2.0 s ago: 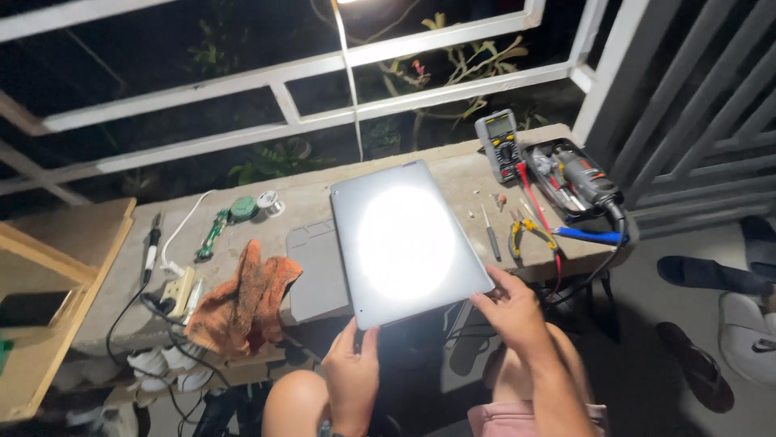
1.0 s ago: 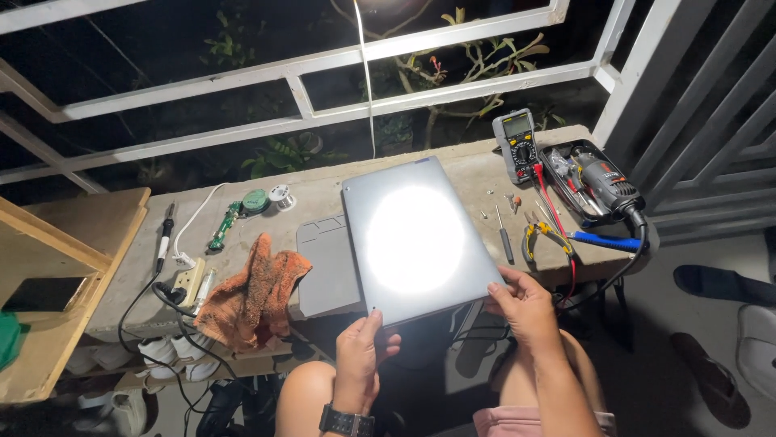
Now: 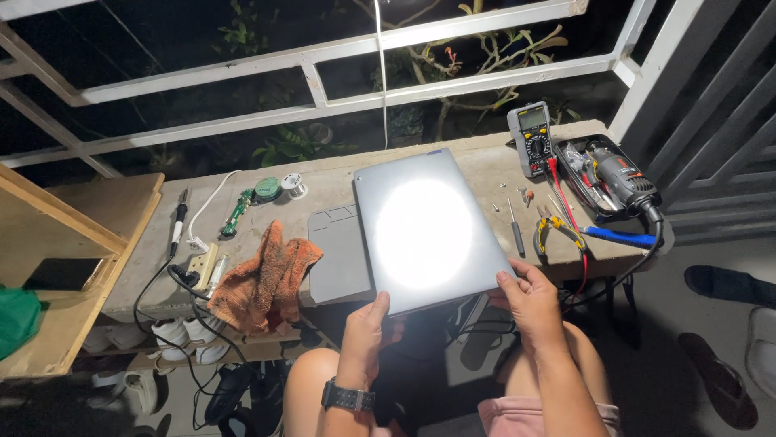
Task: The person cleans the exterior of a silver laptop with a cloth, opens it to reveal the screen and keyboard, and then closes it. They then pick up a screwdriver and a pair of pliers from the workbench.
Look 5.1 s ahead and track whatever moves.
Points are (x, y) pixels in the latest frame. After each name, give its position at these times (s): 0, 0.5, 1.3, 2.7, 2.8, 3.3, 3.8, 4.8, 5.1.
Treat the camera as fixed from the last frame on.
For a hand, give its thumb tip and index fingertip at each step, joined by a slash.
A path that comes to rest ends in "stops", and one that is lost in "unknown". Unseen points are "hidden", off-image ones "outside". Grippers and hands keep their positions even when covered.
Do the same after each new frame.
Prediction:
silver laptop: (430, 231) (432, 230) (439, 205) (436, 239) (436, 239) (435, 238) (437, 237) (408, 215) (397, 211)
left hand: (384, 291)/(402, 311) (385, 291)/(400, 309) (356, 247)/(406, 266) (418, 320)/(435, 321) (418, 320)/(434, 320) (417, 320)/(432, 323) (405, 315)/(426, 320) (335, 281)/(343, 291) (326, 276)/(335, 285)
right hand: (501, 274)/(505, 260) (500, 273)/(503, 260) (537, 198)/(531, 191) (436, 322)/(422, 312) (434, 321)/(424, 309) (437, 321)/(424, 318) (429, 325)/(424, 321) (512, 236)/(509, 230) (501, 208)/(497, 206)

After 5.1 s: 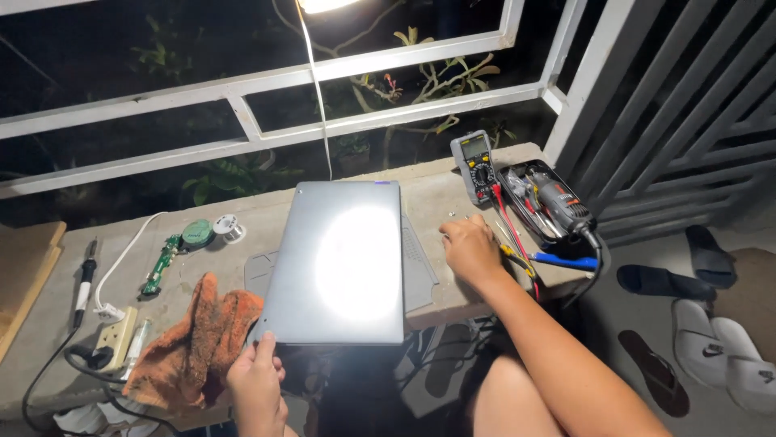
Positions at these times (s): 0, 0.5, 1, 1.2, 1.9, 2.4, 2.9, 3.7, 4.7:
silver laptop: (341, 259) (345, 260) (357, 256) (363, 249) (364, 245) (373, 247) stops
stained orange cloth: (198, 345) (198, 345) (198, 345) (198, 345) (198, 345) (220, 322) (217, 229) (251, 239) (251, 239)
small metal rotary bit: hidden hidden hidden hidden hidden hidden hidden (389, 319) (437, 291)
left hand: (267, 333)/(279, 341) (281, 341)/(289, 355) (319, 342)/(317, 346) (328, 332)/(317, 330) (334, 335)/(305, 321) (196, 342)/(194, 331) (187, 219)/(207, 213) (387, 326)/(392, 315) (430, 293)/(429, 297)
right hand: (449, 238)/(445, 236) (424, 241)/(413, 234) (428, 260)/(417, 250) (437, 255)/(425, 243) (411, 276)/(399, 264) (369, 335)/(355, 332) (381, 324)/(369, 319) (394, 318)/(391, 316) (473, 273)/(467, 262)

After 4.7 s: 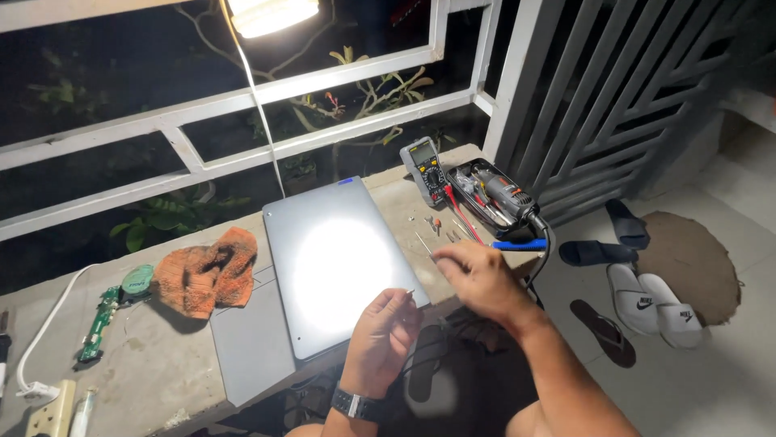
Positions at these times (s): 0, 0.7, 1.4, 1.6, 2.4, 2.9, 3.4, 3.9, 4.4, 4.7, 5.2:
yellow-handled pliers: hidden (462, 255) (434, 289) (435, 291) (412, 313) (388, 318) (382, 322) (384, 325) (381, 321) (383, 321) (374, 316)
small metal rotary bit: (410, 293) (423, 290) (441, 287) (459, 279) (425, 291) (405, 292) (397, 299) (386, 305) (383, 309) (387, 309) (389, 305)
left hand: (404, 295)/(404, 300) (418, 291)/(419, 294) (431, 286)/(435, 290) (432, 291)/(436, 297) (408, 310)/(405, 292) (399, 330)/(384, 295) (388, 329)/(377, 292) (396, 350)/(378, 290) (388, 343)/(379, 297) (386, 343)/(379, 299) (381, 335)/(373, 295)
right hand: (440, 269)/(433, 260) (459, 269)/(461, 243) (453, 299)/(438, 288) (459, 288)/(451, 273) (430, 290)/(428, 286) (411, 291)/(409, 292) (401, 301)/(397, 297) (390, 310)/(388, 306) (387, 312)/(385, 309) (391, 309)/(388, 307) (396, 301)/(389, 297)

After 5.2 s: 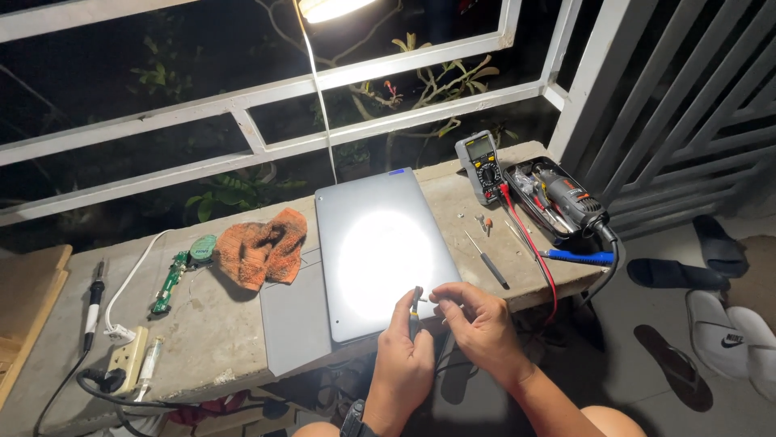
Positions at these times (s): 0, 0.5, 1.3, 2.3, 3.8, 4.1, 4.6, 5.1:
left hand: (420, 334)/(417, 292) (426, 338)/(429, 296) (428, 340)/(425, 299) (428, 339)/(428, 303) (428, 342)/(429, 310) (424, 338)/(424, 299) (427, 342)/(426, 303) (426, 335)/(434, 306)
right hand: (440, 301)/(432, 296) (439, 305)/(430, 301) (441, 302)/(431, 302) (436, 306)/(431, 306) (437, 311)/(433, 316) (425, 310)/(420, 310) stops

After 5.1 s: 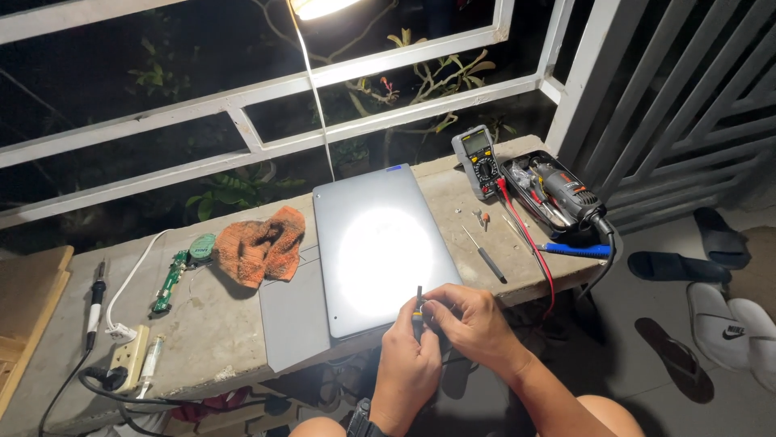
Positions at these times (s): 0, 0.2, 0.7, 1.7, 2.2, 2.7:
yellow-handled pliers: (418, 314) (418, 314) (419, 313) (420, 314) (413, 350) outside
left hand: (424, 329)/(432, 300) (424, 331)/(431, 301) (423, 329)/(432, 297) (440, 330)/(414, 286) (420, 356)/(422, 370) outside
right hand: (427, 306)/(422, 305) (428, 304)/(423, 304) (434, 301)/(426, 296) (422, 297)/(422, 305) (406, 325)/(413, 337) (335, 411)/(340, 422)

